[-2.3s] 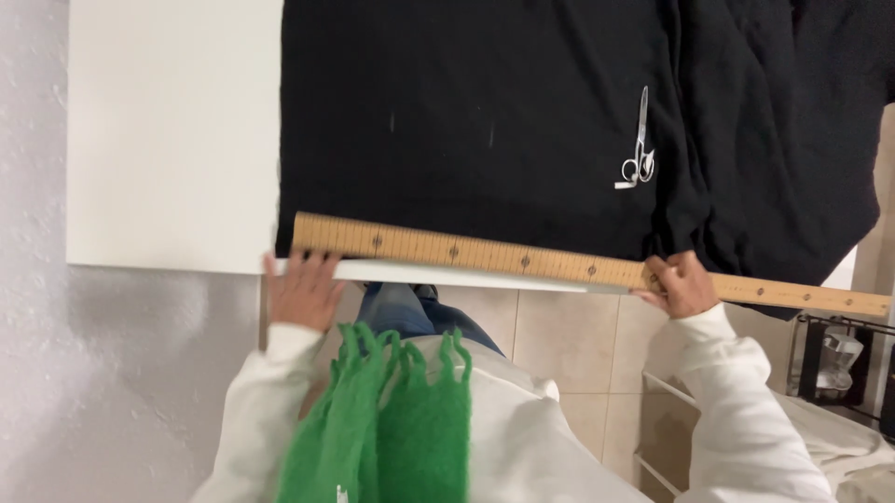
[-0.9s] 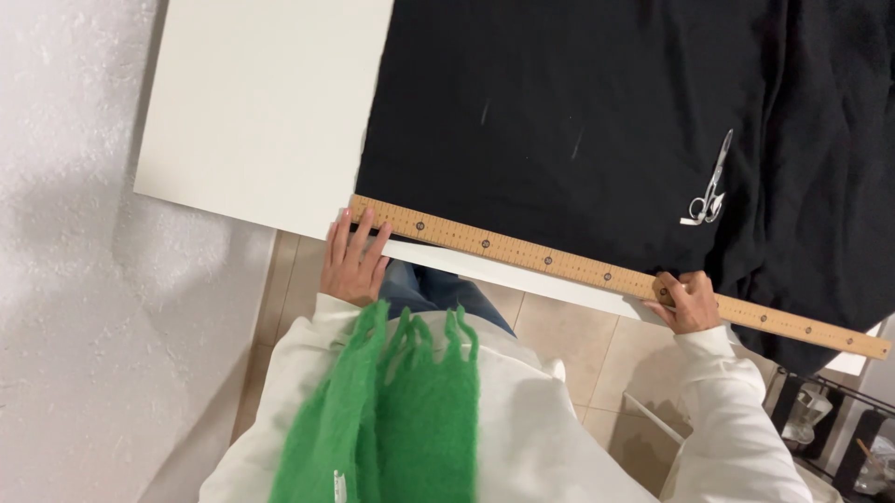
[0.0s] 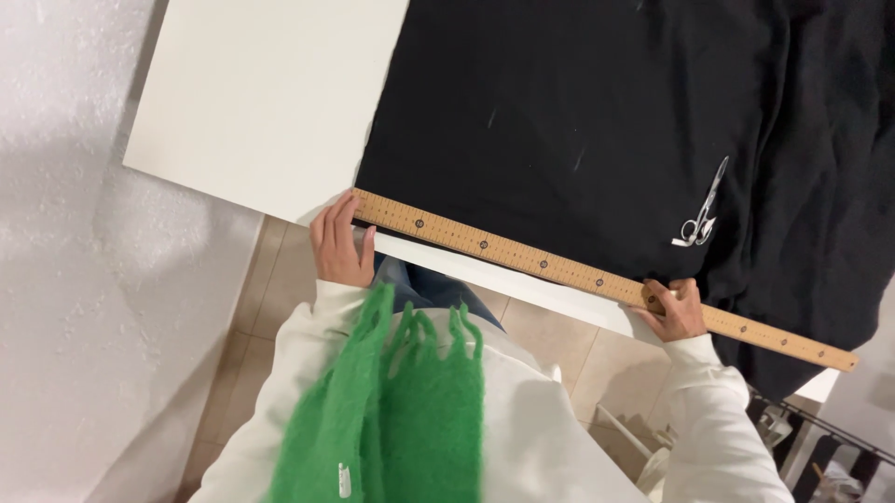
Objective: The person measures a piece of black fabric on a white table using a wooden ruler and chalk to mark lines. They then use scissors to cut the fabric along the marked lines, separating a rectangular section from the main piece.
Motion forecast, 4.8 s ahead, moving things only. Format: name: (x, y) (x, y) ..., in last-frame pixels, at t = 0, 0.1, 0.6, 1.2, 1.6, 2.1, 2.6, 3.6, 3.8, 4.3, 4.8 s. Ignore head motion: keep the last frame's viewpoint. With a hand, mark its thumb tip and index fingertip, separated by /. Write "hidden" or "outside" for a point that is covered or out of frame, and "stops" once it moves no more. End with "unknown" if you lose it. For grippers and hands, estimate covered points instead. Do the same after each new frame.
wooden ruler: (604, 284) (604, 285) (606, 285) (609, 288) (609, 283) (617, 268) (626, 273) (621, 271) (619, 273) (609, 276) (600, 274)
tailor's chalk: hidden hidden hidden hidden hidden (565, 242) (568, 230) (587, 177) (526, 208) (509, 213) (478, 206)
left hand: (371, 229)/(354, 199) (369, 231)/(354, 201) (394, 240)/(386, 204) (451, 276)/(461, 244) (495, 281)/(518, 258) (505, 264)/(535, 245) (506, 263)/(533, 244) (501, 267)/(516, 243) (473, 270)/(487, 246) (441, 263)/(455, 230) (440, 262)/(454, 234)
right hand: (634, 312)/(649, 282) (634, 312)/(648, 282) (632, 313)/(649, 283) (627, 314)/(643, 284) (632, 306)/(649, 278) (581, 220)/(574, 218) (564, 234)/(576, 229) (589, 177)/(594, 181) (532, 205)/(539, 203) (506, 213)/(515, 207) (474, 211)/(483, 203)

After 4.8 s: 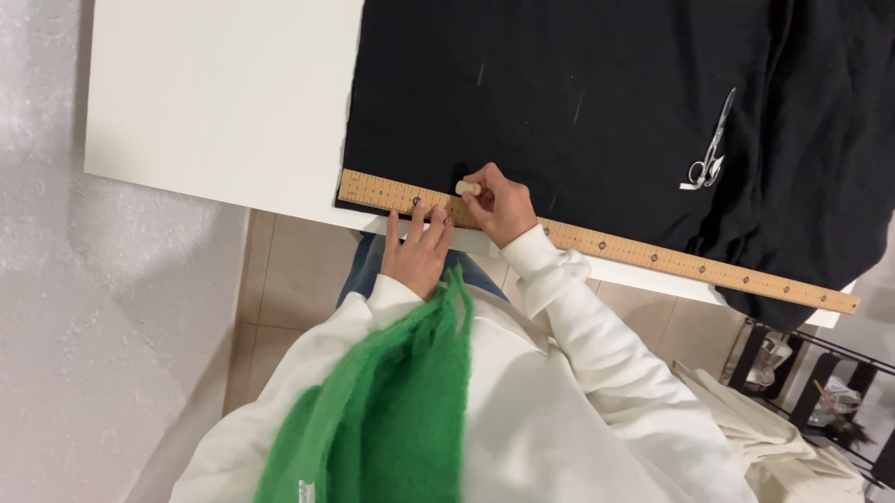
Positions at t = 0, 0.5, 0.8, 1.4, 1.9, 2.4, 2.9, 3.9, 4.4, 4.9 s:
wooden ruler: (603, 245) (601, 247) (606, 251) (623, 248) (627, 241) (630, 243) (627, 245) (629, 233) stops
tailor's chalk: (467, 187) (466, 194) (541, 147) (662, 240) (670, 232) (670, 232) (468, 235) (558, 243) (549, 230) (593, 230)
left hand: (436, 249)/(447, 218) (437, 252)/(446, 227) (435, 251)/(450, 221) (417, 224)/(433, 198) (415, 219)/(430, 185) (414, 217)/(430, 184) (420, 212)/(441, 193) (445, 218)/(458, 186) (505, 211)/(538, 200) (507, 212)/(538, 195)
right hand: (463, 193)/(472, 183) (463, 191)/(471, 181) (536, 151)/(549, 148) (634, 268)/(649, 240) (644, 263)/(657, 233) (641, 263)/(656, 232) (466, 237)/(478, 230) (557, 246)/(561, 247) (543, 241)/(557, 235) (543, 250)/(553, 243)

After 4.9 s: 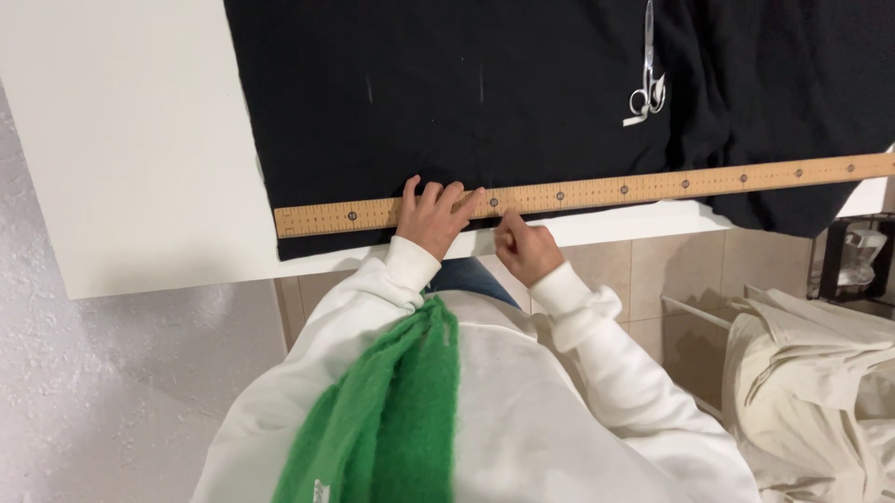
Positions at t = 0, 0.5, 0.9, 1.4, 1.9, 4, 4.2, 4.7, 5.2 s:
wooden ruler: (582, 194) (554, 216) (549, 218) (786, 42) (806, 54) hidden (769, 92) (769, 88) (705, 63)
tailor's chalk: (548, 207) (592, 194) (603, 190) (840, 47) (831, 92) hidden (800, 108) (803, 109) (736, 83)
black fabric: (559, 91) (559, 91) (559, 91) (559, 91) (559, 91) (583, 66) (581, 28) stops
left hand: (457, 215)/(479, 189) (467, 235)/(468, 197) (446, 236)/(447, 197) (356, 182)/(323, 133) (359, 183)/(329, 140) (357, 193)/(331, 152) stops
right hand: (503, 241)/(509, 231) (589, 218)/(583, 201) (594, 229)/(594, 193) (767, 85)/(806, 56) (778, 103)/(812, 93) unknown

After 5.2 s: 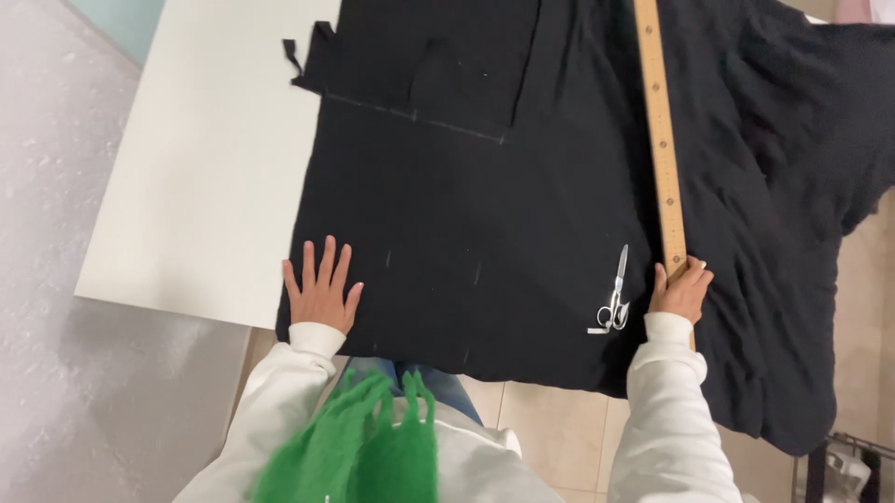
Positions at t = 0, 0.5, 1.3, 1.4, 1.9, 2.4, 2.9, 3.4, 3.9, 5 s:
tailor's chalk: (701, 265) (682, 276) stops
silver scissors: (618, 295) (617, 294) (606, 260) (610, 265) (512, 285) (514, 315) (582, 313) (581, 312) (581, 311) (577, 305)
left hand: (358, 286)/(343, 247) (362, 281)/(345, 244) (357, 272)/(346, 235) (353, 267)/(345, 234) (357, 268)/(351, 228) (330, 272)/(314, 234) (319, 259)/(302, 224) stops
right hand: (656, 266)/(687, 258) (619, 307)/(641, 291) (611, 304)/(627, 275) (616, 311)/(630, 281) (527, 344)/(540, 327) (517, 339)/(537, 330) (572, 301)/(608, 292) stops

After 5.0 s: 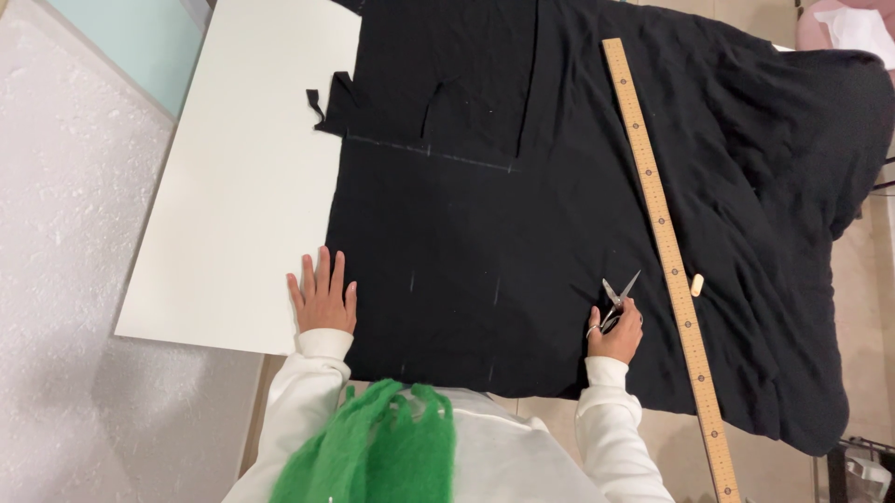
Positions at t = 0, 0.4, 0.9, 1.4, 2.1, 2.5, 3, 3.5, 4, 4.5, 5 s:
silver scissors: (618, 303) (617, 303) (617, 306) (621, 308) (491, 406) (437, 437) (426, 415) (425, 413) (427, 435) (424, 431) (425, 424)
black fabric: (587, 212) (587, 212) (587, 212) (587, 212) (547, 277) (548, 288) (538, 295) stops
left hand: (354, 286)/(339, 254) (353, 285)/(338, 253) (353, 286)/(338, 254) (328, 346)/(290, 323) (384, 380)/(391, 370) (426, 371)/(427, 370) (417, 376)/(419, 379) (418, 378)/(421, 382) (408, 368)/(409, 367) stops
right hand: (593, 310)/(625, 299) (592, 310)/(624, 299) (592, 312)/(623, 300) (595, 314)/(626, 301) (475, 434)/(480, 411) (418, 475)/(422, 468) (405, 440)/(413, 428) (399, 432)/(415, 436) (403, 461)/(418, 469) (403, 455)/(413, 463) (401, 447)/(413, 455)

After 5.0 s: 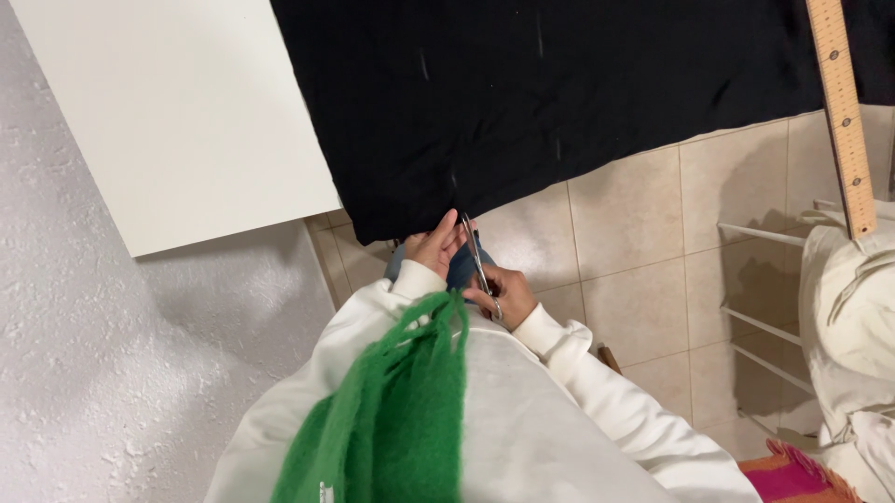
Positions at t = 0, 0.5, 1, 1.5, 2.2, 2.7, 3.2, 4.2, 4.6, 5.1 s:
silver scissors: (480, 264) (473, 247) (474, 240) (477, 232) (472, 224) (469, 213) (466, 199) (460, 178) (455, 170) (450, 161)
black fabric: (573, 77) (573, 76) (575, 76) (581, 76) (582, 72) (584, 70) (588, 70) (588, 63) stops
left hand: (450, 216)/(449, 215) (454, 219)/(457, 216) (457, 222)/(459, 222) (456, 225)/(458, 228) (454, 226)/(457, 221) (454, 229)/(458, 224) (457, 230)/(461, 225) (460, 232)/(461, 224) (455, 235)/(456, 224) (447, 238)/(450, 228)
right hand: (462, 293)/(477, 296) (452, 276)/(470, 270) (454, 267)/(466, 267) (456, 255)/(462, 251) (451, 243)/(469, 252) (449, 231)/(467, 243) (447, 214)/(460, 232) (439, 189)/(457, 212) (433, 187)/(453, 209) (429, 176)/(450, 201)

